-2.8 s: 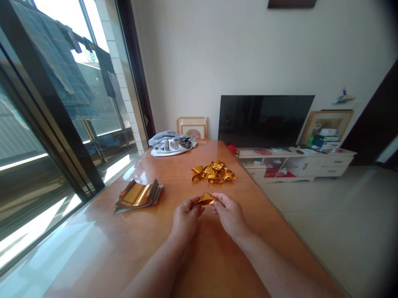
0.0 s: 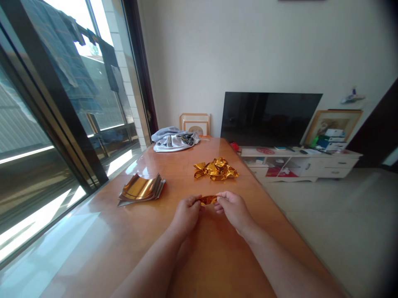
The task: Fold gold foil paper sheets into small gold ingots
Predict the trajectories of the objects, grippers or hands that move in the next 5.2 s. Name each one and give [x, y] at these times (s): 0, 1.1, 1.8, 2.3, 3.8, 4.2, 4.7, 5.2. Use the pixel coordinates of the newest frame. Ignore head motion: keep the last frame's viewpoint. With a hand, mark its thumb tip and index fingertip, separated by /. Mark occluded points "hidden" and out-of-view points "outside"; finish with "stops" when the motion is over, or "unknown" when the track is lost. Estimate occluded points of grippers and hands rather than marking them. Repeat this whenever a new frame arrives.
left hand: [202, 203]/[205, 198] [198, 201]/[203, 198] [211, 205]/[209, 197] [211, 203]/[211, 197] [211, 202]/[210, 196] [204, 200]/[206, 195] [204, 204]/[205, 194] [206, 204]/[206, 197]
right hand: [218, 198]/[216, 198] [218, 200]/[215, 204] [222, 197]/[221, 203] [222, 197]/[220, 203] [220, 197]/[219, 205] [220, 197]/[222, 206] [217, 201]/[211, 193] [218, 202]/[211, 195]

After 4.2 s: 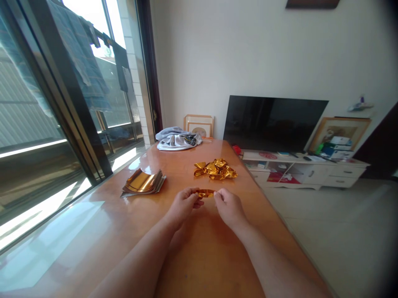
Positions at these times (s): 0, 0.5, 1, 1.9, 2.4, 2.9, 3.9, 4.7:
left hand: [201, 195]/[203, 191] [201, 199]/[203, 190] [203, 199]/[203, 193] [204, 198]/[201, 194] [204, 199]/[203, 194] [202, 199]/[200, 196] [199, 200]/[198, 199] [196, 201]/[197, 200]
right hand: [217, 193]/[218, 202] [213, 197]/[208, 190] [214, 198]/[208, 192] [213, 197]/[209, 193] stops

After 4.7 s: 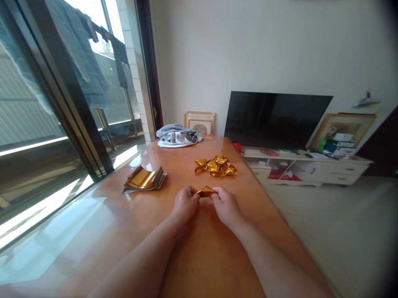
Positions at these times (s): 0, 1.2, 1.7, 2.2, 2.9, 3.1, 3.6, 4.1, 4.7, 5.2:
left hand: [197, 197]/[197, 196] [199, 194]/[197, 194] [201, 194]/[197, 195] [200, 193]/[197, 194] [200, 191]/[197, 193] [197, 186]/[200, 189] [200, 186]/[203, 183] [203, 189]/[207, 184] [204, 186]/[205, 189] [200, 184]/[200, 191]
right hand: [215, 195]/[210, 191] [219, 186]/[213, 187] [216, 186]/[212, 187] [215, 187]/[211, 188] [216, 185]/[213, 188] [219, 183]/[216, 186] [220, 183]/[218, 185] [220, 183]/[218, 185] [219, 184]/[216, 188] [221, 181]/[213, 189]

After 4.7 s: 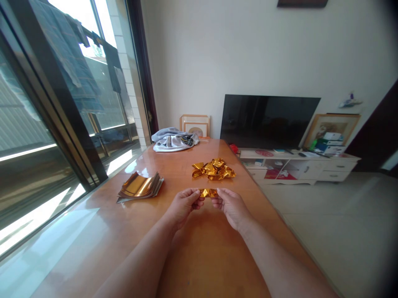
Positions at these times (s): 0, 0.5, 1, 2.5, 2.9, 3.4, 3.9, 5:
folded gold foil ingot: [208, 194] [206, 192] [204, 195] [205, 194] [205, 194] [205, 194] [203, 196] [212, 172]
left hand: [202, 192]/[203, 195] [199, 189]/[199, 196] [194, 186]/[199, 196] [197, 188]/[207, 196] [197, 189]/[207, 197] [193, 186]/[205, 195] [185, 183]/[197, 191] [174, 181]/[184, 186]
right hand: [218, 189]/[215, 192] [220, 186]/[211, 195] [214, 190]/[210, 199] [214, 191]/[207, 200] [214, 190]/[208, 201] [214, 190]/[211, 197] [212, 193]/[213, 196] [219, 169]/[220, 169]

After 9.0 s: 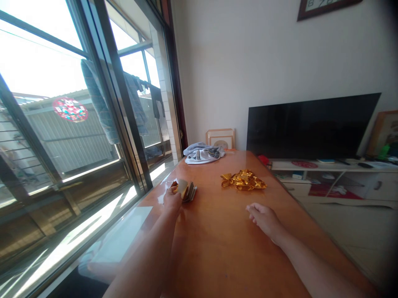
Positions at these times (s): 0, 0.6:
gold foil paper sheet: [194, 187] [226, 191]

